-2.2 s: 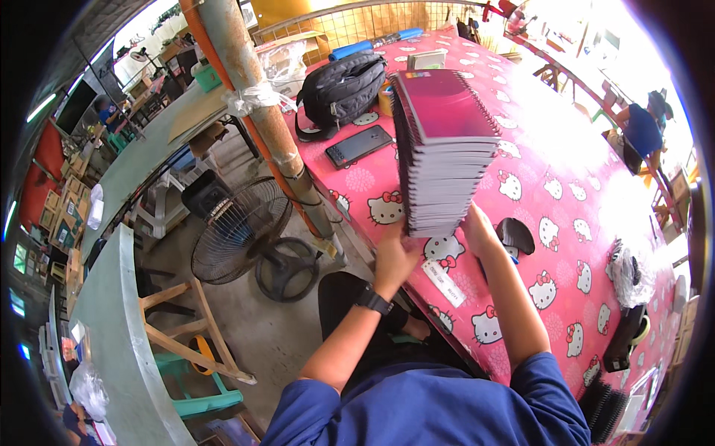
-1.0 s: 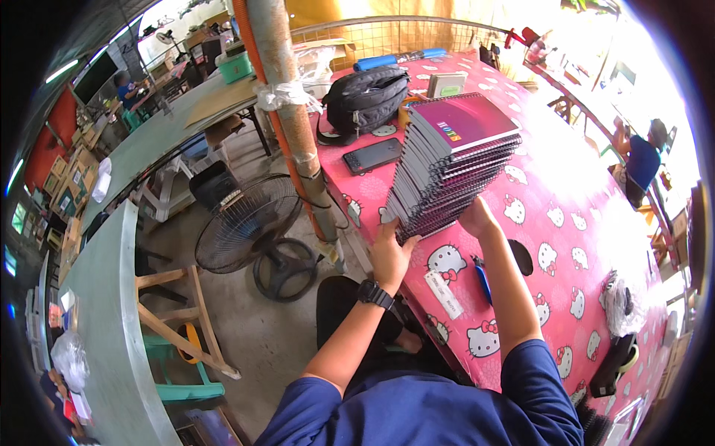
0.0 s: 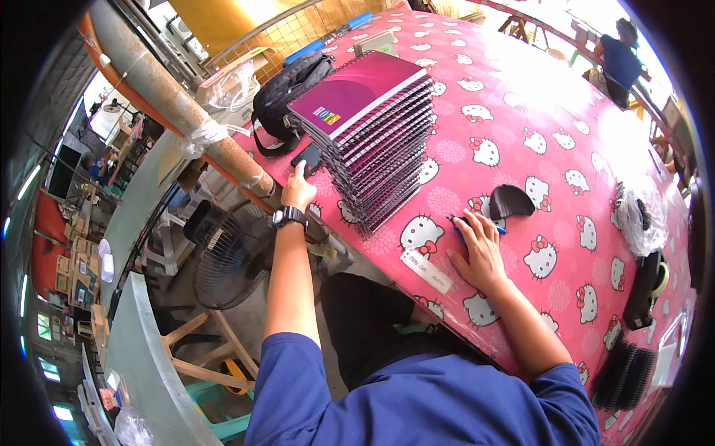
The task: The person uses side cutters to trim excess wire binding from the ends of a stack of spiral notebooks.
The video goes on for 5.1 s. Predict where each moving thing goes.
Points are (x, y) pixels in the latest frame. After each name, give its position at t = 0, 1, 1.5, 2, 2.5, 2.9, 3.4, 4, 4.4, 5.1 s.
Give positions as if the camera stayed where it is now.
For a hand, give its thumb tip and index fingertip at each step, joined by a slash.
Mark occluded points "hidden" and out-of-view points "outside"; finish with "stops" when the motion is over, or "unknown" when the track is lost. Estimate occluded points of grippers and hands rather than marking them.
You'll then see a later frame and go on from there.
blue-handled side cutters: (464, 227) (389, 161) (390, 168) (385, 168) (384, 176) (383, 180) (386, 189) (386, 194) (390, 195) (467, 225)
left hand: (304, 186)/(299, 160) (333, 161)/(319, 141) (332, 162)/(316, 142) (333, 165)/(315, 145) (331, 168)/(315, 153) (331, 169)/(314, 154) (324, 182)/(325, 158) (333, 174)/(335, 174) (332, 174)/(335, 172) (439, 243)/(416, 222)
right hand: (452, 254)/(458, 219) (398, 188)/(401, 144) (403, 198)/(409, 160) (399, 185)/(419, 162) (398, 183)/(412, 160) (392, 197)/(410, 177) (396, 206)/(411, 184) (400, 216)/(406, 189) (403, 203)/(411, 184) (463, 237)/(475, 219)

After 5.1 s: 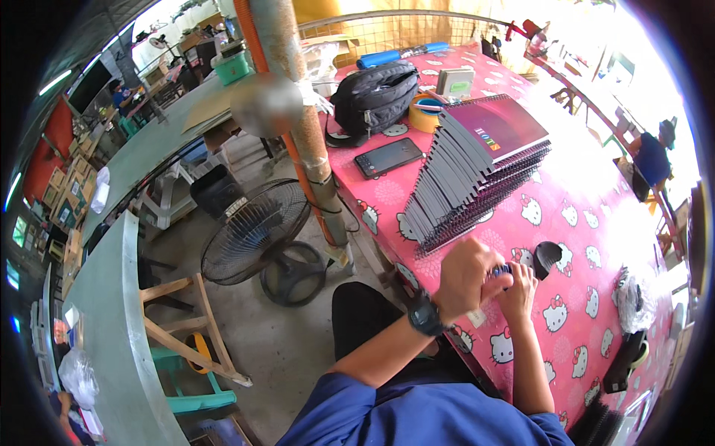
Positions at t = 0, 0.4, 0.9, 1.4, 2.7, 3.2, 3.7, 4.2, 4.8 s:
blue-handled side cutters: (500, 270) (508, 276) (508, 276) (508, 276) (487, 248) (482, 237) (481, 239) (475, 242) (469, 248)
left hand: (513, 279)/(498, 256) (504, 294)/(500, 278) (354, 250)/(356, 243) (375, 280)/(372, 275) (457, 225)/(444, 200) (454, 222)/(449, 206) (448, 225)/(443, 208) (439, 228)/(430, 212) (431, 230)/(419, 213)
right hand: (494, 279)/(508, 266) (506, 278)/(489, 280) (546, 303)/(536, 294) unknown

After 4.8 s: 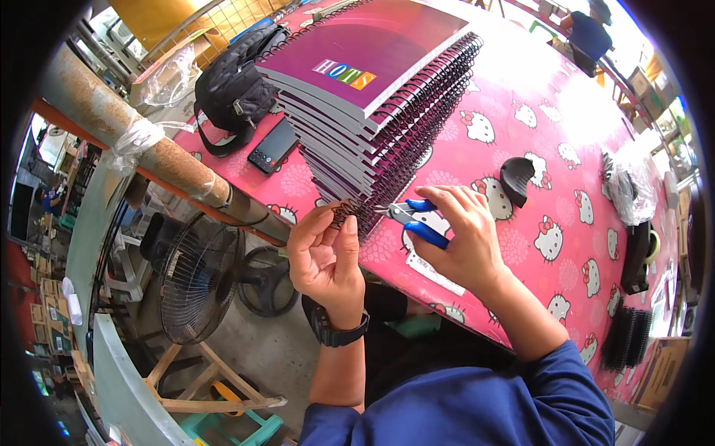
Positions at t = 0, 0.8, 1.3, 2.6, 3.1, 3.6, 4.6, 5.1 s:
blue-handled side cutters: (413, 219) (417, 220) (409, 223) (397, 228) (399, 230) (396, 236) (407, 234) (400, 235)
bunch of black wire offcuts: (345, 212) (326, 224) (344, 218) (346, 218) stops
left hand: (351, 222)/(322, 210) (306, 215)/(305, 197) (353, 218)/(341, 201) (343, 219)/(337, 206) (333, 216)/(331, 204) (331, 213)/(329, 201) (312, 212)/(341, 217) (311, 213)/(341, 216)
right hand: (416, 232)/(423, 192) (417, 237)/(423, 203) (416, 239)/(422, 207) (401, 239)/(410, 209) (404, 237)/(412, 211) (399, 249)/(411, 227) (410, 251)/(418, 228) (405, 249)/(411, 216)

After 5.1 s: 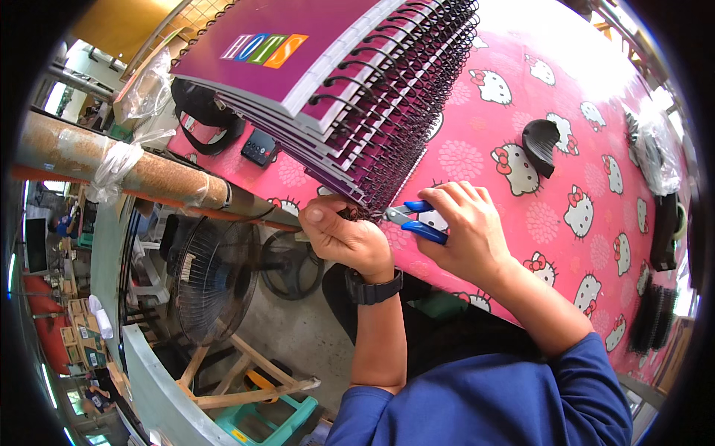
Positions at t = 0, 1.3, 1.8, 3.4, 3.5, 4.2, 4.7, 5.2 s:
blue-handled side cutters: (414, 219) (408, 220) (404, 222) (407, 218) (407, 218) (459, 198) (470, 198) (470, 198)
bunch of black wire offcuts: (352, 213) (363, 215) (357, 217) (350, 214) (350, 213) (333, 244) hidden hidden
left hand: (305, 213)/(343, 207) (327, 205)/(355, 205) (310, 210)/(351, 213) (301, 205)/(341, 213) (301, 205)/(341, 213) (279, 234)/(316, 237) (555, 238)/(555, 221) (344, 261)/(330, 251)
right hand: (422, 234)/(426, 196) (419, 235)/(423, 208) (414, 238)/(418, 211) (417, 229)/(425, 207) (416, 229)/(424, 206) (454, 212)/(465, 172) (535, 208)/(525, 206) (663, 144)/(672, 138)

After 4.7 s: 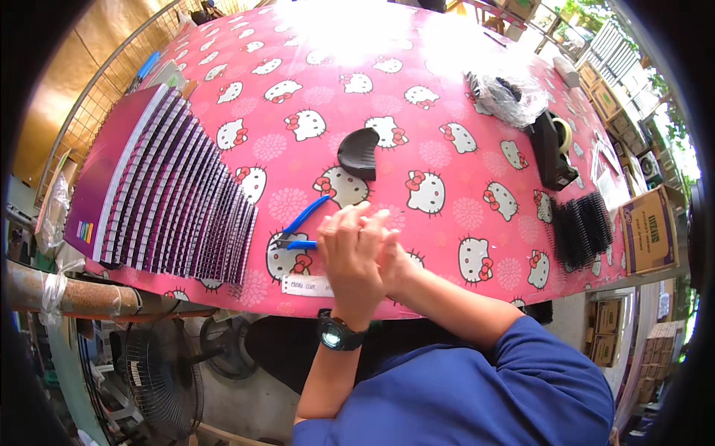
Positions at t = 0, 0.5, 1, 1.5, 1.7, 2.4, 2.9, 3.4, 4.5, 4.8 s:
blue-handled side cutters: (299, 230) (299, 230) (299, 230) (299, 230) (299, 230) (299, 230) (283, 264) (263, 272) stops
black smartphone: (134, 257) (134, 257) (134, 257) (143, 246) (155, 260) (74, 190) hidden hidden hidden hidden
left hand: (385, 232)/(376, 218) (227, 326)/(214, 322) (193, 276)/(165, 276) (172, 249)/(130, 251) (179, 257)/(139, 264) (52, 229)/(39, 214) (119, 322)/(99, 311) (243, 286)/(226, 285) (235, 294)/(224, 294) (237, 295)/(225, 295)
right hand: (368, 214)/(354, 218) (511, 78)/(519, 66) (339, 255)/(318, 213) (334, 253)/(310, 198) (333, 257)/(309, 200) (334, 255)/(308, 205) (308, 273)/(295, 247) (284, 277)/(274, 252) (276, 280)/(269, 251) (282, 280)/(270, 256)

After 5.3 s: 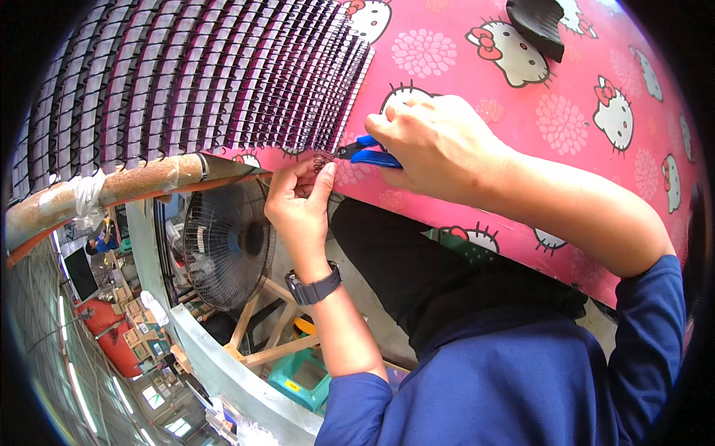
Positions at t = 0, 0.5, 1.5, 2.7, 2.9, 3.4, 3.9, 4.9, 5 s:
blue-handled side cutters: (366, 152) (455, 99) (455, 99) (444, 109) (345, 70) (113, 142) (169, 151) (429, 60) (422, 79)
purple spiral notebook: hidden hidden hidden hidden hidden hidden hidden (103, 18) (88, 34)
small black wire coil offcuts: (318, 159) (451, 187) hidden hidden hidden hidden hidden hidden hidden
left hand: (330, 165)/(316, 163) (454, 192)/(441, 169) (77, 206)/(37, 234) (162, 239)/(147, 202) (123, 206)/(120, 156) (103, 152)/(135, 80) (27, 231)/(53, 145) (72, 91)/(46, 108) unknown
right hand: (389, 161)/(387, 132) (481, 122)/(455, 134) (611, 70)/(609, 48) (468, 140)/(438, 81) (416, 146)/(358, 58) (257, 146)/(125, 71) (223, 176)/(211, 118) (441, 98)/(429, 35) (424, 70)/outside

